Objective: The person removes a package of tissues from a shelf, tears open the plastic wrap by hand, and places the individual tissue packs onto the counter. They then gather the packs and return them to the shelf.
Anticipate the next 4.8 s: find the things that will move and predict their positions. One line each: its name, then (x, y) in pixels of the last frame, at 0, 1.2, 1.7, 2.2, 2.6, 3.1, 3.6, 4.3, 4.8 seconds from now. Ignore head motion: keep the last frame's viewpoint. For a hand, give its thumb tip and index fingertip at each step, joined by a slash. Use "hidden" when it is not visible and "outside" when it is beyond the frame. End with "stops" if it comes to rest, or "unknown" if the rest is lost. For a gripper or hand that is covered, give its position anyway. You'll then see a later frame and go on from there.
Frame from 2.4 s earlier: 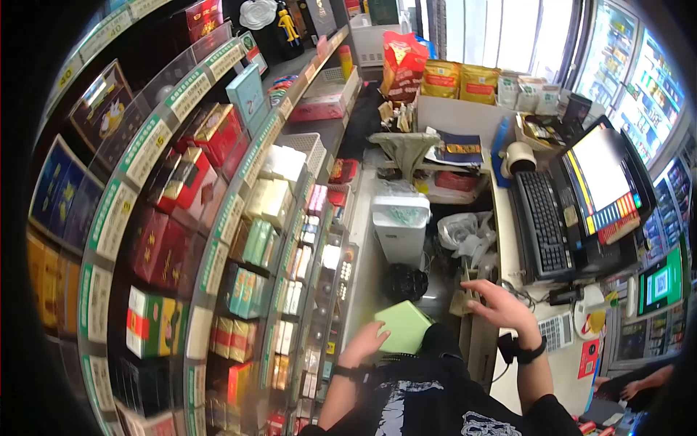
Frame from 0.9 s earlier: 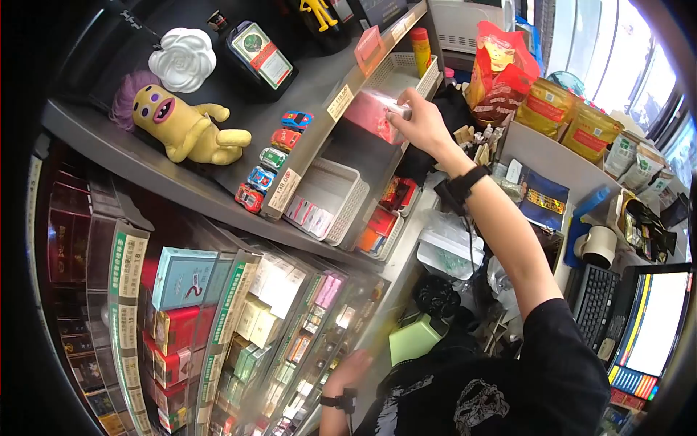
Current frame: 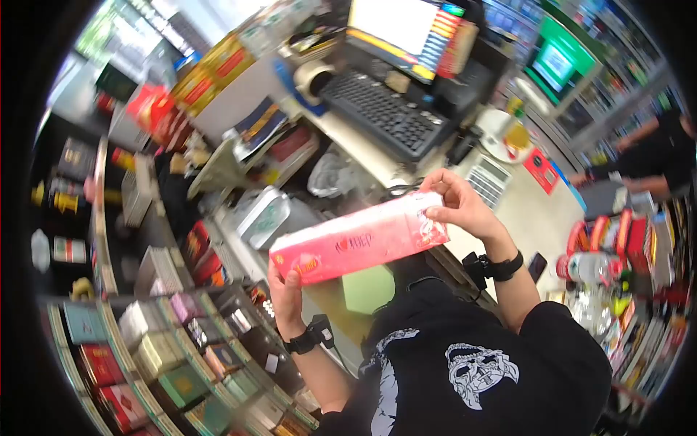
pink multipack of tissues: (358, 239) (601, 292) (604, 299) (597, 305) (589, 308) (585, 300) stops
left hand: (291, 272)/(283, 241) (542, 299)/(563, 264) (550, 299)/(564, 274) (556, 302)/(562, 275) (556, 303)/(568, 278) (552, 290)/(565, 271) (551, 284)/(561, 274) (550, 288)/(562, 271) (549, 297)/(561, 272)
right hand: (426, 213)/(422, 188) (559, 318)/(570, 293) (572, 315)/(584, 295) (565, 311)/(569, 288) (563, 308)/(568, 285) (562, 294)/(570, 283) (560, 289)/(568, 282) stops

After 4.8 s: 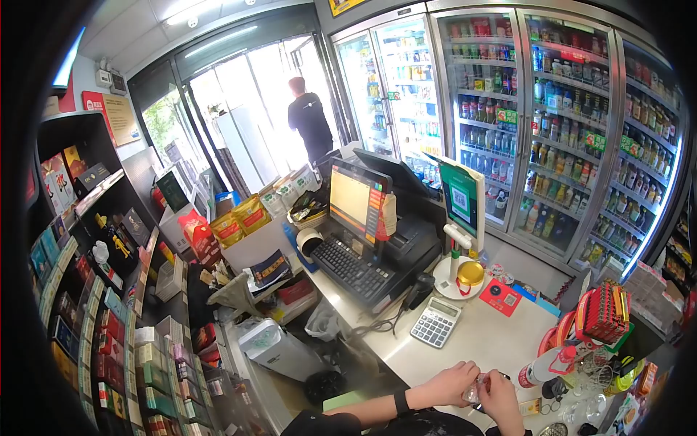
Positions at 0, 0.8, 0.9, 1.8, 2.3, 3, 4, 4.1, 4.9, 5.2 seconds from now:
pink multipack of tissues: (476, 390) (473, 390) (475, 389) (472, 387) (465, 385) (466, 388) (465, 396) (465, 396) (463, 398) (466, 391)
right hand: (480, 386)/(488, 383) (485, 390)/(487, 379) (485, 389)/(487, 377) (481, 387)/(482, 377) (475, 388)/(475, 377) (475, 390)/(476, 380) stops

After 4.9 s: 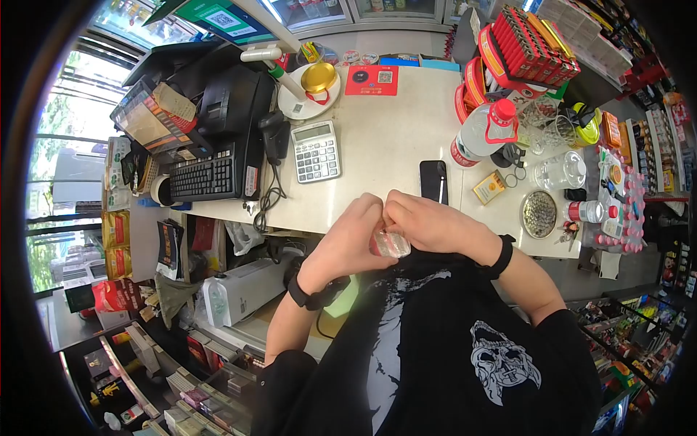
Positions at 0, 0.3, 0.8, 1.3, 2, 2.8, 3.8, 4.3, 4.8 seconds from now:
pink multipack of tissues: (390, 243) (387, 232) (384, 232) (385, 235) (389, 233) (396, 227) (374, 228) (386, 226) (381, 230)
small yellow cigarette box: (490, 186) (490, 186) (490, 186) (490, 186) (490, 186) (498, 187) (375, 68) (398, 55) (450, 2)
left hand: (389, 257)/(383, 221) (389, 253)/(387, 212) (389, 253)/(382, 209) (391, 252)/(380, 215) (394, 250)/(385, 220) (364, 233)/(365, 225) (348, 236)/(346, 231) (352, 235)/(348, 231) (359, 225)/(359, 221)
right hand: (390, 232)/(393, 221) (399, 222)/(395, 213) (396, 214)/(396, 204) (393, 224)/(393, 214) (394, 216)/(398, 206) (490, 206)/(515, 179) (364, 91)/(385, 68) (373, 72)/(399, 59) (379, 208)/(373, 192)

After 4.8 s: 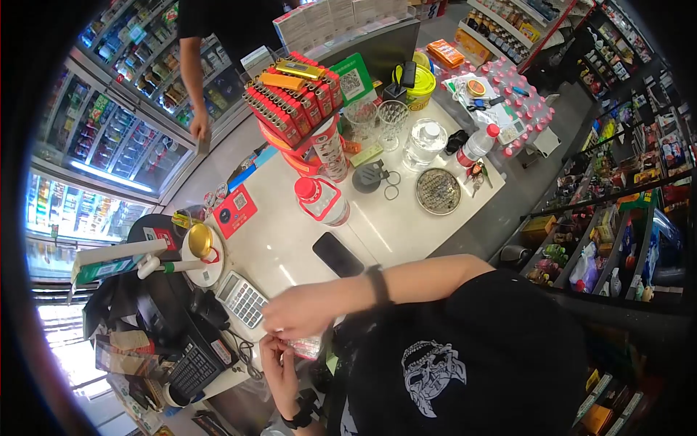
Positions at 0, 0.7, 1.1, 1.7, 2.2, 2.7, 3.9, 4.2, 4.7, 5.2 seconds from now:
pink multipack of tissues: (304, 344) (332, 353) (320, 337) (294, 324) (289, 321) (284, 330) (277, 328) (291, 329) (294, 321) (302, 318)
left hand: (290, 350)/(287, 348) (318, 359)/(313, 356) (311, 341)/(302, 340) (288, 332)/(280, 324) (297, 332)/(277, 318) (227, 335)/(228, 323) (302, 339)/(274, 321) (311, 343)/(289, 333) (310, 338)/(300, 336) (321, 338)/(311, 335)
right hand: (287, 335)/(276, 328) (326, 348)/(318, 339) (311, 332)/(304, 325) (320, 325)/(308, 317) (308, 318)/(295, 302) (307, 334)/(285, 304) (295, 327)/(286, 324) (303, 325)/(297, 320) (317, 327)/(307, 323) (321, 325)/(318, 321)

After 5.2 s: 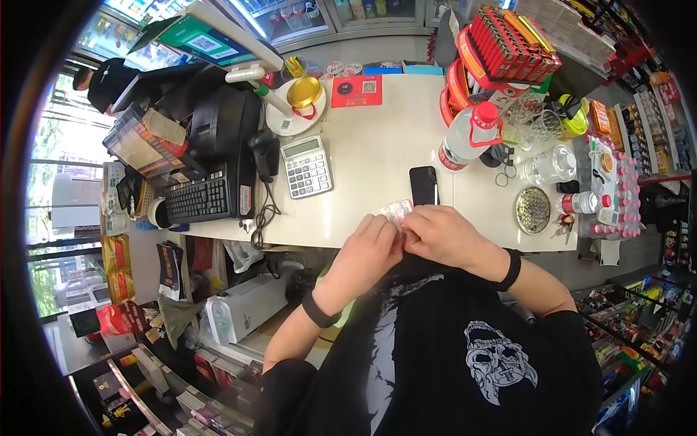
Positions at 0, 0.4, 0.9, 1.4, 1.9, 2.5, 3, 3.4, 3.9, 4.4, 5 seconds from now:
pink multipack of tissues: (396, 216) (403, 224) (399, 240) (400, 245) (420, 221) (395, 223) (382, 227) (380, 239) (382, 246) (384, 241) (390, 235)
left hand: (395, 248)/(391, 238) (399, 246)/(389, 232) (388, 235)/(388, 218) (384, 234)/(386, 225) (397, 247)/(394, 208) (336, 239)/(329, 205) (352, 267)/(329, 218) (377, 269)/(363, 239) (384, 274)/(360, 239) (387, 260)/(374, 228) (381, 255)/(370, 230)
right hand: (410, 235)/(413, 229) (421, 240)/(426, 233) (413, 229)/(410, 217) (409, 228)/(406, 220) (429, 224)/(443, 196) (461, 230)/(458, 196) (431, 238)/(437, 186) (398, 274)/(397, 220) (406, 264)/(404, 236) (418, 253)/(413, 240) (405, 244)/(403, 220)

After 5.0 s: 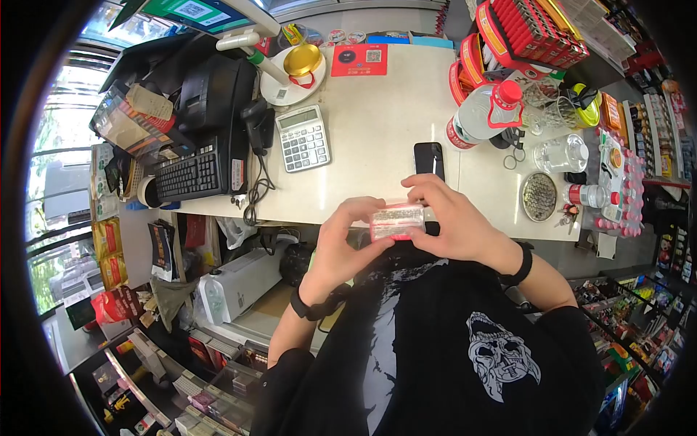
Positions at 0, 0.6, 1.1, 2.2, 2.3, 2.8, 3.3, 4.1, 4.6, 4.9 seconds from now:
pink multipack of tissues: (396, 220) (395, 218) (388, 212) (359, 225) (360, 238) (376, 232) (372, 220) (375, 216) (390, 249) (388, 253)
left hand: (386, 241)/(375, 213) (379, 235)/(377, 218) (374, 224)/(368, 216) (355, 255)/(342, 239) (370, 254)/(360, 238) (375, 209)/(358, 196) (264, 19)/(238, 21) (373, 201)/(378, 187) (383, 239)/(389, 230) (382, 240)/(386, 233)
right hand: (413, 231)/(412, 204) (411, 222)/(411, 207) (408, 234)/(409, 194) (445, 217)/(449, 180) (430, 232)/(426, 190) (378, 260)/(369, 196) (382, 250)/(376, 186) (394, 238)/(388, 191) (404, 232)/(403, 224) (405, 236)/(403, 228)

